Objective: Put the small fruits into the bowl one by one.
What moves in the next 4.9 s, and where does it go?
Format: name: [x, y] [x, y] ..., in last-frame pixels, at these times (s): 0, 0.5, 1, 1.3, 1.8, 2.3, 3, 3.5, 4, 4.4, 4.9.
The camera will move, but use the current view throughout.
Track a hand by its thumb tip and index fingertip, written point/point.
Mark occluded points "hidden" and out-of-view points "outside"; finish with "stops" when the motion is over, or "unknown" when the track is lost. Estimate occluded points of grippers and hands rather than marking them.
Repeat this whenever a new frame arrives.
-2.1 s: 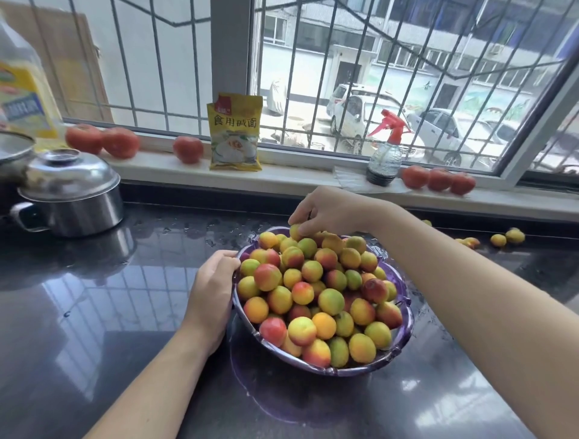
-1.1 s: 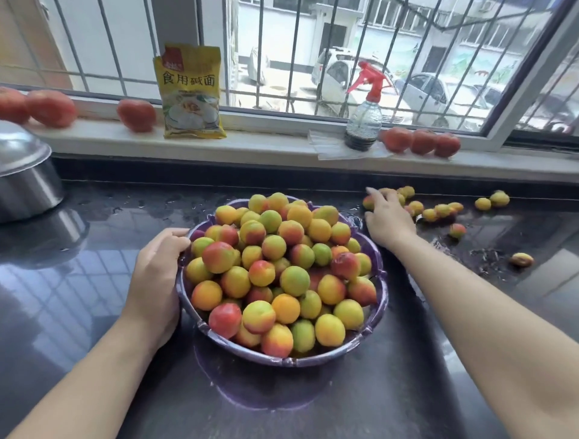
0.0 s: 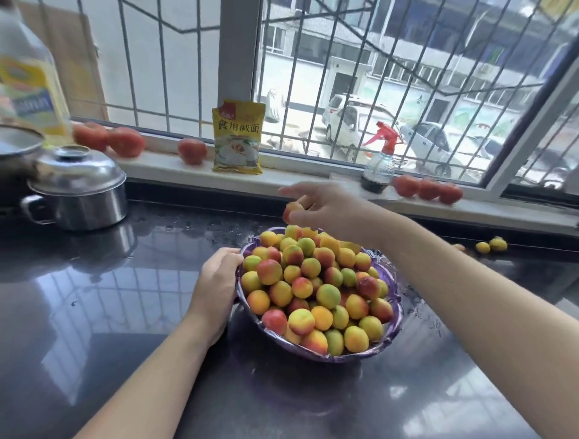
purple bowl: [318, 297] [319, 300] [318, 301] [317, 295] [322, 286] [338, 284] [344, 287] [347, 288] [344, 287] [347, 290] [348, 291]
small yellow-orange fruit: [293, 213] [271, 239] [283, 239] stops
small green and red fruit: [519, 301] [519, 301] [519, 301] [519, 301] [519, 301] hidden hidden [415, 251] [379, 271] stops
left hand: [242, 257]/[253, 261] [240, 258]/[252, 263] [241, 258]/[252, 263] [242, 257]/[255, 239] [256, 282]/[263, 258] [274, 274]/[298, 259] [279, 276]/[296, 267] [280, 275]/[297, 264] [279, 274]/[297, 266] [280, 276]/[290, 261] [280, 276]/[291, 262]
right hand: [289, 214]/[279, 194] [269, 232]/[277, 233] [269, 225]/[276, 217] [406, 253]/[398, 251] [469, 321]/[458, 311] [517, 308]/[514, 298] [419, 267]/[400, 254] [419, 255]/[414, 241] [390, 272]/[374, 258] [435, 261]/[423, 246] [429, 258]/[413, 243]

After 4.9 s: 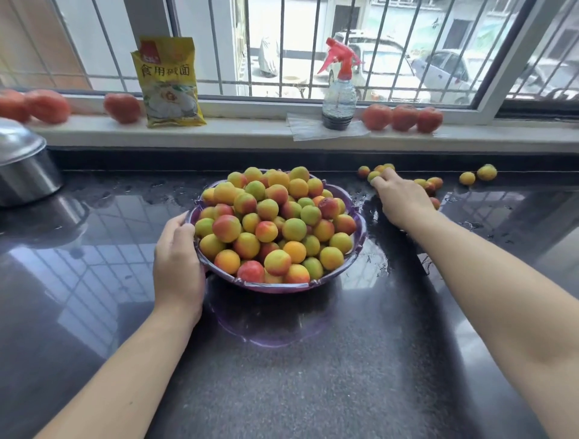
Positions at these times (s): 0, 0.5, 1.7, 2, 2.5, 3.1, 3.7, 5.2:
small green and red fruit: [367, 196] [341, 208] [320, 265] stops
small red and green fruit: [434, 204] hidden hidden hidden hidden [329, 233] stops
small yellow-orange fruit: [405, 191] [405, 191] [405, 191] [405, 191] [405, 191] [405, 191] hidden [271, 221]
right hand: [394, 196]/[378, 182] [336, 212]/[329, 184] [420, 215]/[424, 194] [427, 212]/[422, 204] [375, 204]/[377, 200] [327, 243]/[314, 225] [387, 195]/[378, 191] [269, 234]/[254, 218]

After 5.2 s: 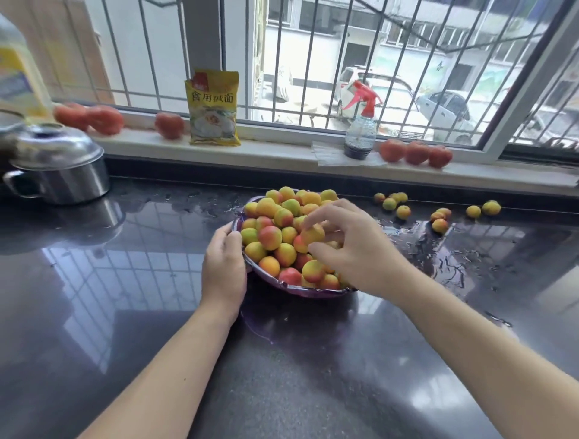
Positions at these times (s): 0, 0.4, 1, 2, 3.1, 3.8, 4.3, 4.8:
small yellow-orange fruit: [313, 234] [297, 258] stops
small yellow fruit with blush: [440, 225] [440, 225] hidden [384, 204] [317, 250] stops
right hand: [311, 246]/[301, 231] [295, 264]/[281, 252] [418, 238]/[416, 225] [375, 203]/[381, 187] [355, 215]/[346, 209] [397, 213]/[404, 207] [405, 211]/[414, 208] [398, 214]/[405, 204]

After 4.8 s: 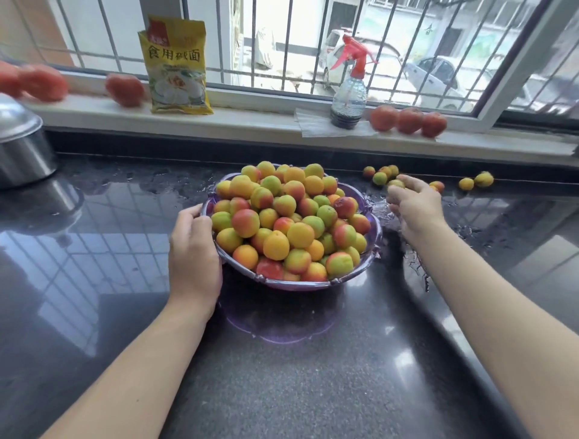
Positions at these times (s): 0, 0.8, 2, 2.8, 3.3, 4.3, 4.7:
small red and yellow fruit: [395, 187] [327, 236] [332, 240] stops
small yellow-orange fruit: [429, 192] [429, 192] hidden [396, 195] [367, 239] [365, 229] [364, 231]
left hand: [206, 218]/[219, 203] [206, 217]/[218, 206] [201, 219]/[218, 210] [203, 220]/[219, 208] [204, 220]/[218, 210] [209, 220]/[220, 207] [207, 224]/[223, 214]
right hand: [389, 189]/[396, 178] [324, 241]/[326, 225] [413, 195]/[421, 199] [391, 200]/[385, 184] [363, 243]/[360, 229] [364, 230]/[360, 211] [388, 185]/[378, 182]

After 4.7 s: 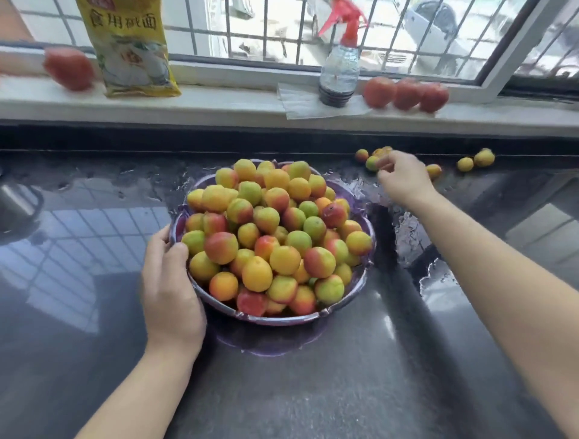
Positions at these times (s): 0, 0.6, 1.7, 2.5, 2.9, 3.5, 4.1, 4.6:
purple bowl: [271, 246] [276, 243] [277, 239] [275, 249] [277, 252] [290, 242] [293, 236] [296, 236]
small green fruit: [373, 164] [372, 156] [363, 175] [369, 106] stops
small red and yellow fruit: [362, 156] [362, 156] [362, 156] [362, 156] [362, 154] [380, 188] [350, 208] hidden
left hand: [179, 247]/[196, 234] [171, 224]/[201, 222] [173, 244]/[198, 214] [169, 240]/[213, 239] [168, 245]/[209, 240] [200, 271]/[235, 256] [178, 223]/[228, 225] [184, 221]/[240, 223]
right hand: [384, 174]/[373, 170] [364, 162]/[379, 156] [359, 210]/[339, 195] [381, 164]/[363, 151] [368, 168]/[359, 159] [377, 197]/[365, 165] [349, 220]/[337, 194] [316, 229]/[316, 212]

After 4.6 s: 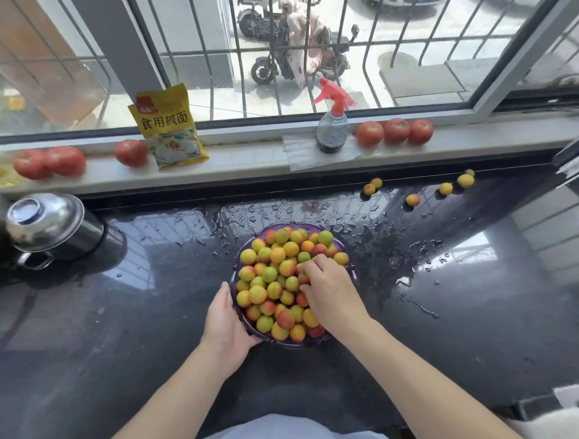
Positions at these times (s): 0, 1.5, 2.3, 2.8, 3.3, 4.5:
purple bowl: [293, 285] [295, 285] [297, 288] [299, 288] [316, 272] [314, 273]
small green and orange fruit: [369, 189] hidden [302, 302] [304, 302] [318, 287] [318, 287]
small yellow fruit: [376, 183] [376, 183] [376, 183] [376, 183] [376, 183] [381, 264]
left hand: [225, 283]/[258, 276] [229, 275]/[258, 274] [241, 294]/[267, 290] [244, 288]/[274, 285] [259, 265]/[288, 264] [252, 274]/[276, 271]
right hand: [303, 287]/[304, 274] [381, 202]/[376, 198] [306, 315]/[299, 294] [307, 305]/[302, 291] [396, 228]/[389, 220] [373, 268]/[373, 257]

